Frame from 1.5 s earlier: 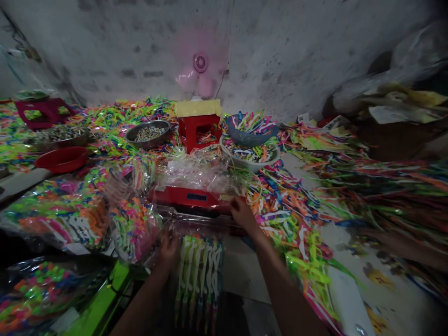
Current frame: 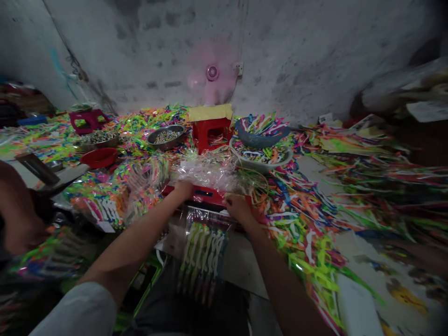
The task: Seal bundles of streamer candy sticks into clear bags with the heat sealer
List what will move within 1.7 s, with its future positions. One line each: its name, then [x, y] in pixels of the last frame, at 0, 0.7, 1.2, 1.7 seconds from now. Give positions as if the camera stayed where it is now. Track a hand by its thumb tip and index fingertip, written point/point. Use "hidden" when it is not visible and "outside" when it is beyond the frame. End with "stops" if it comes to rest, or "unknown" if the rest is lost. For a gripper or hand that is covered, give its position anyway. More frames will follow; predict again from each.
right hand: [224, 202]/[222, 205] [217, 225]/[210, 214] [216, 220]/[211, 215] [215, 218]/[212, 218]

